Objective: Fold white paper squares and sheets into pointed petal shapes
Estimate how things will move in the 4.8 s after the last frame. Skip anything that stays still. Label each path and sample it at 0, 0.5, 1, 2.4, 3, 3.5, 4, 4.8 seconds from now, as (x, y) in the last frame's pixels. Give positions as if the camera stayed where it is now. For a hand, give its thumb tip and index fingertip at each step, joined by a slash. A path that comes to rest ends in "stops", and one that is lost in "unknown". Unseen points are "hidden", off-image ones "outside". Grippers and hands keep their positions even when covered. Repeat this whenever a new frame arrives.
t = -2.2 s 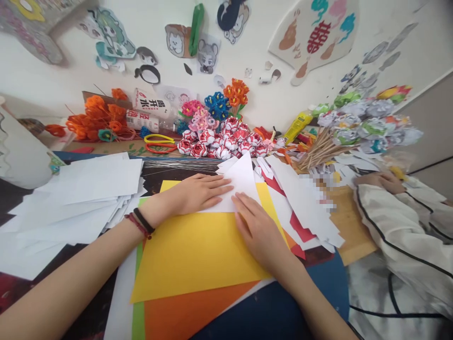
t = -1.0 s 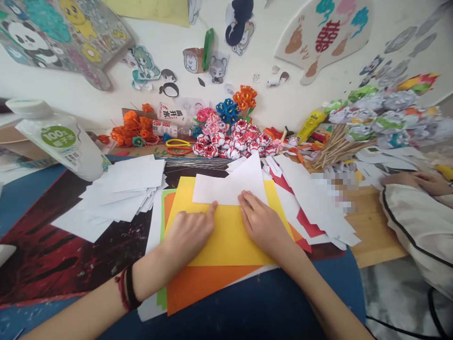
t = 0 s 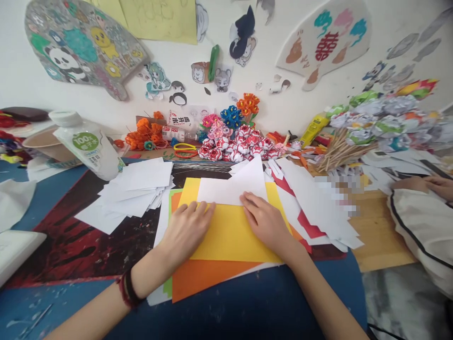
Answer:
left hand: (198, 215)/(213, 202) (236, 204)/(230, 208) (232, 205)/(225, 207) (219, 188)/(218, 190) stops
right hand: (248, 208)/(239, 197) (251, 202)/(241, 198) (251, 201)/(241, 199) (225, 207)/(234, 210) (247, 210)/(255, 214) (265, 212)/(275, 218) (260, 205)/(271, 214) (250, 210)/(261, 213)

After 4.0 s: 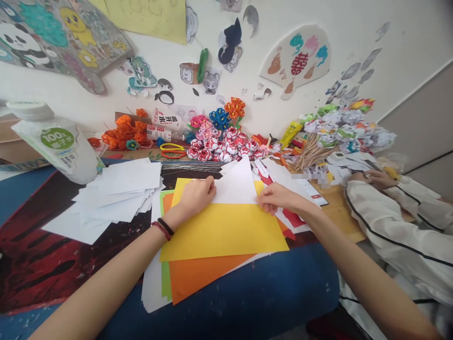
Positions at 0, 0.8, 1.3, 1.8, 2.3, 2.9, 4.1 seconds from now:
left hand: (213, 187)/(211, 189) (213, 188)/(211, 189) (213, 188)/(212, 189) (216, 194)/(208, 188) (217, 196)/(209, 188) (217, 196)/(210, 185) (226, 203)/(218, 207)
right hand: (252, 201)/(261, 208) (243, 206)/(252, 208) (258, 206)/(266, 209) (256, 196)/(262, 204) (257, 196)/(260, 204) (259, 195)/(262, 205) (235, 194)/(239, 202)

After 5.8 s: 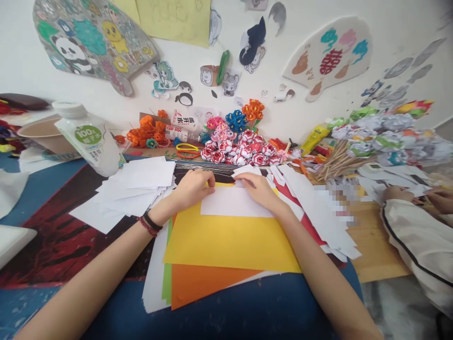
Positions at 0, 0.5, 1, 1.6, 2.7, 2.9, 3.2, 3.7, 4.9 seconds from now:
white paper sheet with diagonal fold: (232, 201) (231, 176) (248, 167) (230, 184) (234, 194) (237, 195) (245, 197) (239, 209) (241, 209)
left hand: (214, 189)/(212, 187) (198, 151)/(188, 149) (187, 145)/(179, 146) (193, 170)/(192, 170) (209, 196)/(216, 192) (223, 187)/(224, 187) (230, 206)/(231, 186) (221, 209)/(232, 193) (205, 195)/(205, 192)
right hand: (243, 179)/(234, 179) (283, 166)/(255, 162) (277, 174)/(265, 167) (211, 193)/(196, 185) (245, 190)/(238, 179) (251, 190)/(240, 181) (271, 179)/(263, 166) (231, 197)/(227, 187) (239, 193)/(242, 185)

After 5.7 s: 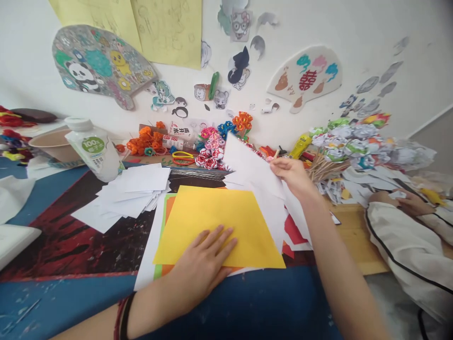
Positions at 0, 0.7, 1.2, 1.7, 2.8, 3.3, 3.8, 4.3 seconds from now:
white paper sheet with diagonal fold: (253, 172) (237, 214) (235, 215) stops
orange paper sheet: (168, 268) (190, 266) stops
left hand: (230, 268)/(241, 242) (223, 206)/(221, 210) (226, 195)/(220, 194) (221, 195)/(212, 191) (187, 196)/(182, 192) (197, 191)/(197, 193) (207, 200)/(206, 200) (207, 201)/(206, 203)
right hand: (269, 167)/(269, 166) (238, 192)/(236, 192) (233, 194)/(233, 195) (235, 194)/(234, 195) (235, 195)/(234, 196) (227, 195)/(231, 196) (206, 197)/(212, 196) (210, 197)/(215, 196)

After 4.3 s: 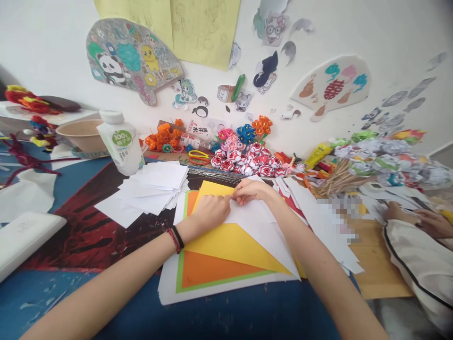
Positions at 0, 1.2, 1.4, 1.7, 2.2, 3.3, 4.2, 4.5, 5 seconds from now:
white paper sheet with diagonal fold: (253, 220) (253, 220) (253, 220) (254, 219) (257, 219) (248, 201) (244, 231) (242, 231) (241, 236)
left hand: (227, 204)/(224, 205) (228, 204)/(224, 207) (228, 204)/(223, 207) (228, 204)/(223, 207) (233, 208)/(228, 208) (228, 176)/(225, 183) (244, 189)/(239, 195) (242, 190)/(238, 197) (242, 193)/(241, 197)
right hand: (229, 200)/(234, 199) (259, 202)/(264, 201) (263, 202)/(267, 201) (265, 202)/(270, 201) (271, 198)/(277, 201) unknown

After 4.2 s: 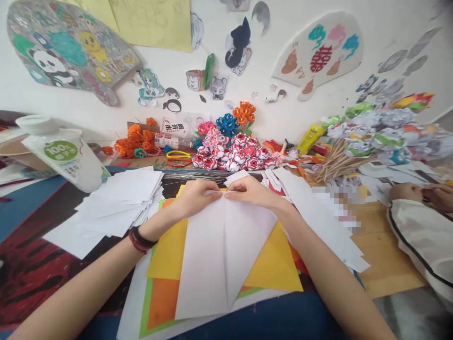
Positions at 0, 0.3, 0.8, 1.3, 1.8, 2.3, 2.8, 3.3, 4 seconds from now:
white paper sheet with diagonal fold: (225, 244) (222, 244) (221, 251) (222, 252) (222, 246) (228, 228) (235, 227) (238, 228) (239, 228)
left hand: (222, 193)/(219, 199) (220, 194)/(218, 202) (221, 197)/(220, 202) (223, 199)/(223, 204) (224, 195)/(222, 200) (214, 187)/(209, 192) (208, 187)/(204, 194) (206, 190)/(204, 196) (205, 191)/(203, 197)
right hand: (226, 199)/(228, 201) (229, 200)/(228, 202) (225, 202)/(226, 207) (227, 200)/(229, 209) (228, 197)/(228, 203) (235, 183)/(232, 186) (236, 186)/(238, 190) stops

